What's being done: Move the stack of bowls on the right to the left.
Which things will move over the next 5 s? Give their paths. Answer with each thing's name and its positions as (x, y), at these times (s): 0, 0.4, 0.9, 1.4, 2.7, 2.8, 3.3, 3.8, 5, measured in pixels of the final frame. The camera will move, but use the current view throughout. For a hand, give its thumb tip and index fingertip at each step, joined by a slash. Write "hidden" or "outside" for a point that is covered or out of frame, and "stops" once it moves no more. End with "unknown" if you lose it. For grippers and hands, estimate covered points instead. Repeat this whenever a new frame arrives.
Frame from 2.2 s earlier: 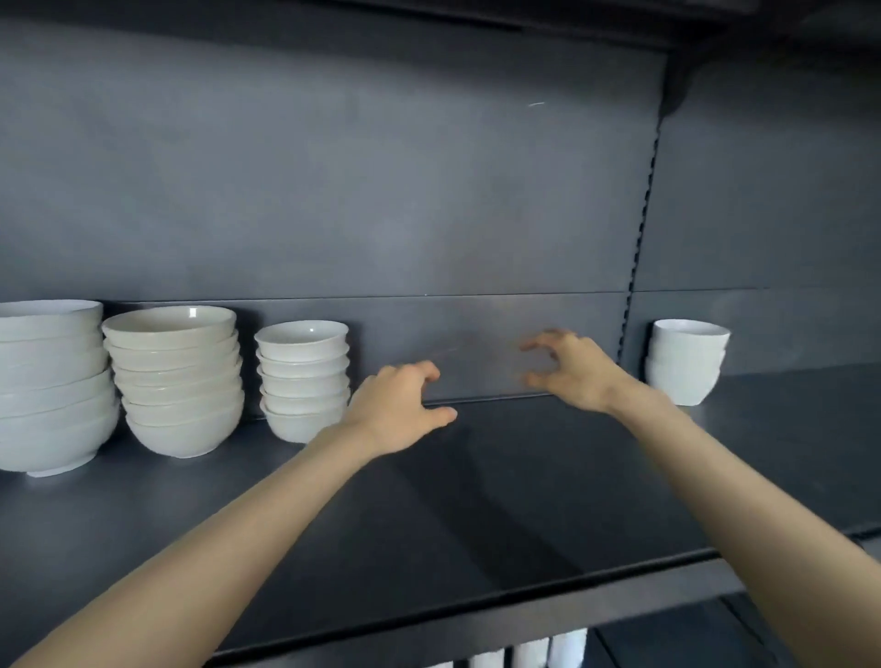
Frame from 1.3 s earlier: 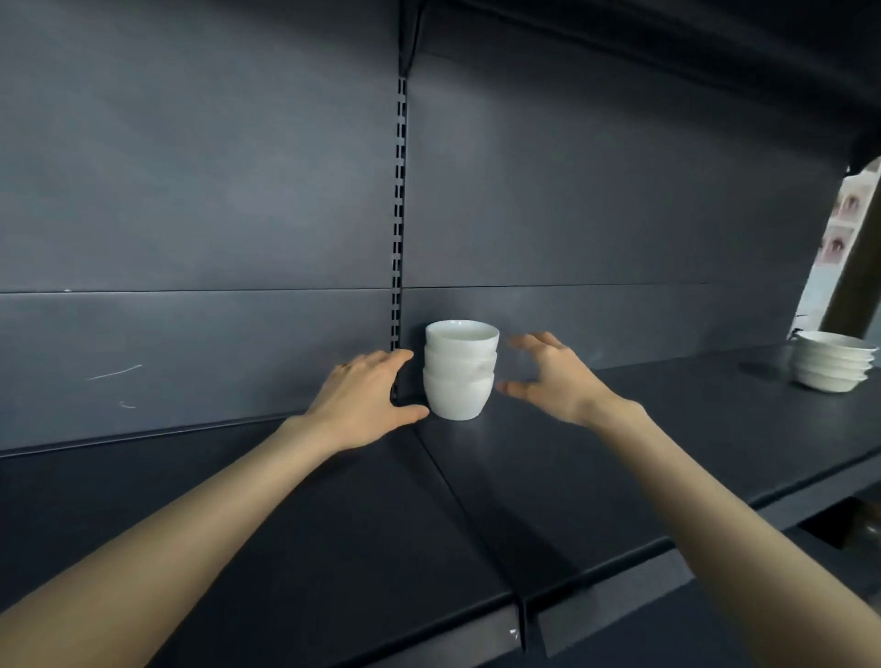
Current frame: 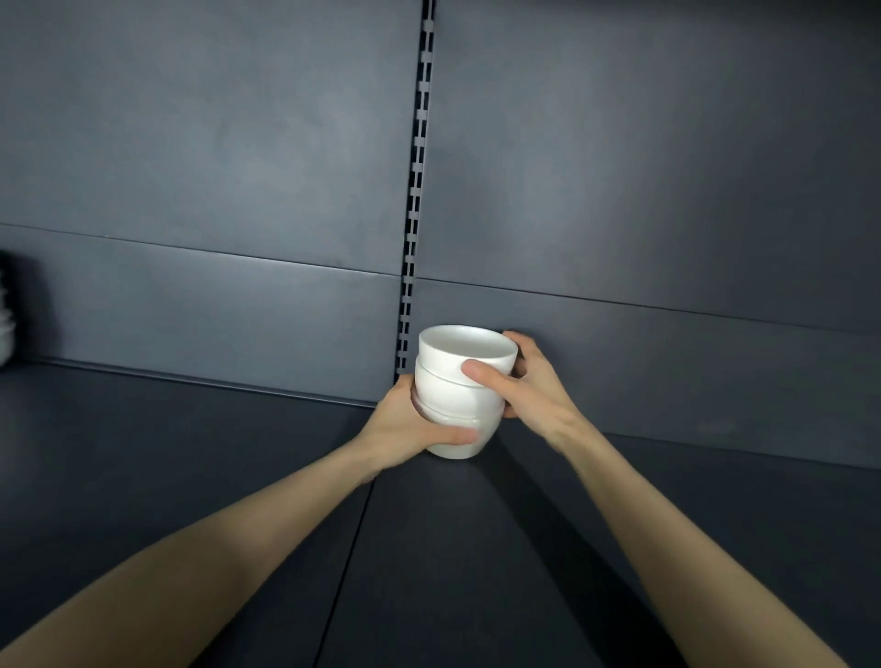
stack of three deep white bowls: (463, 390) (349, 363) (47, 367) outside (30, 337) (30, 336) (39, 336) (15, 336) hidden
left hand: (469, 440)/(452, 389) (363, 417)/(335, 355) (19, 427)/(41, 349) outside outside/(26, 327) outside/(27, 326) (5, 376)/(33, 326) outside (416, 646)/(498, 426)
right hand: (460, 366)/(487, 333) (331, 335)/(379, 292) outside/(92, 287) outside/(30, 277) outside/(48, 280) outside/(48, 280) outside/(65, 281) outside/(67, 283) outside

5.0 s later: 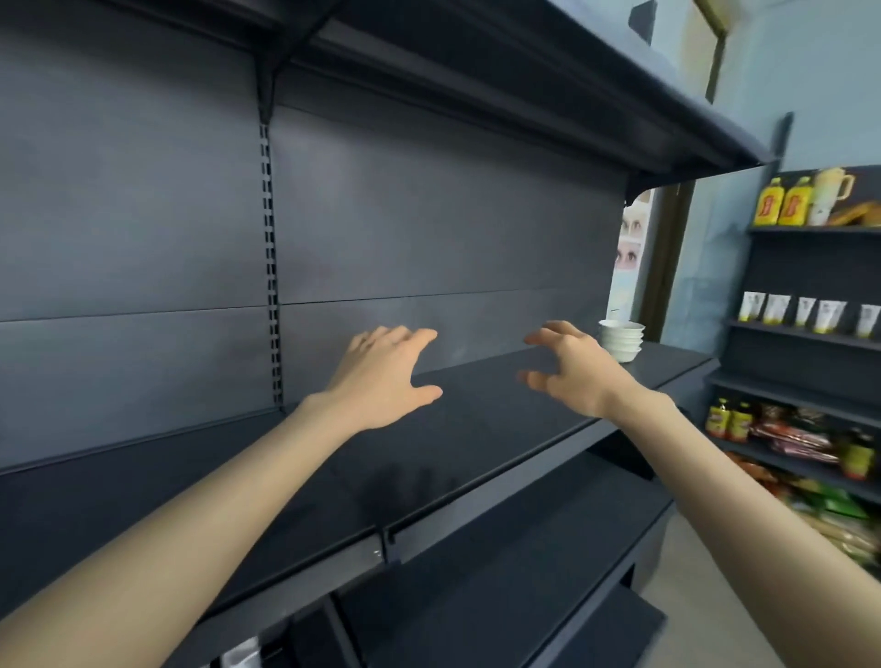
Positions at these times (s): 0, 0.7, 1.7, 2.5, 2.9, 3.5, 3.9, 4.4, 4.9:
stack of four shallow dark-rimmed white bowls: (621, 340) (621, 340) (621, 340) (620, 339) (630, 333) (635, 339) (627, 384) (518, 403) (277, 396)
left hand: (444, 379)/(435, 322) (587, 328)/(582, 295) (636, 341)/(601, 314) (634, 353)/(622, 327) (648, 345)/(640, 320) (660, 351)/(655, 325) (672, 400)/(639, 369) (560, 428)/(533, 383) (333, 421)/(288, 367)
right hand: (517, 372)/(524, 335) (623, 330)/(628, 309) (644, 322)/(639, 304) (638, 330)/(617, 316) (645, 323)/(621, 310) (648, 324)/(623, 316) (648, 362)/(608, 343) (545, 370)/(497, 341) (295, 363)/(257, 335)

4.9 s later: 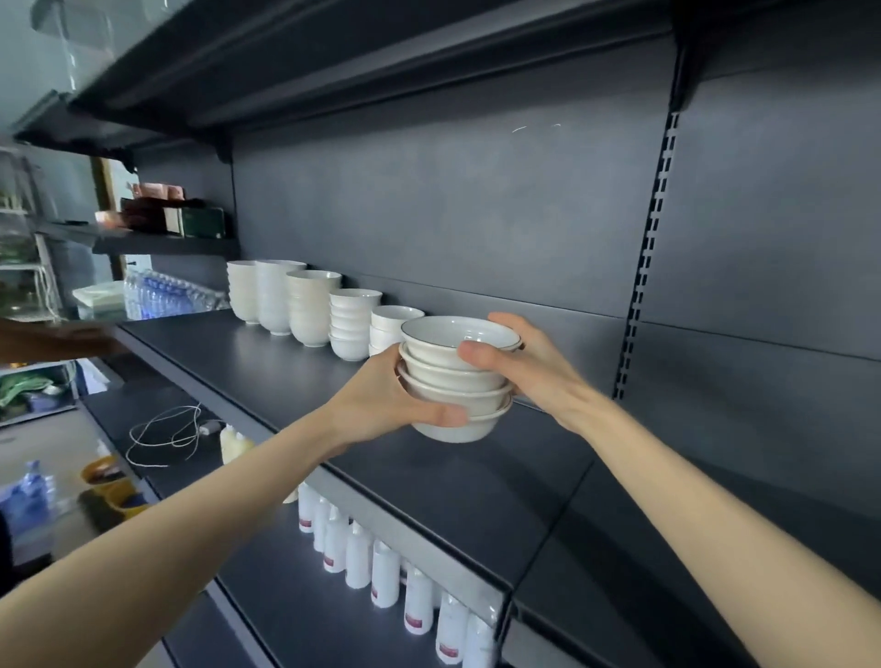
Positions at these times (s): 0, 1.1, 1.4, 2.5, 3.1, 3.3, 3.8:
stack of four shallow dark-rimmed white bowls: (458, 377) (428, 366) (434, 362) (436, 355) stops
left hand: (471, 423)/(464, 354) (417, 389)/(431, 352) (426, 388)/(435, 349) (426, 373)/(436, 357) (424, 371)/(432, 353) (424, 372)/(432, 355) (425, 373)/(433, 363)
right hand: (451, 348)/(476, 322) (426, 352)/(467, 338) (431, 353)/(474, 335) (433, 347)/(464, 334) (431, 343)/(470, 333) (431, 343)/(473, 333) (425, 341)/(464, 334)

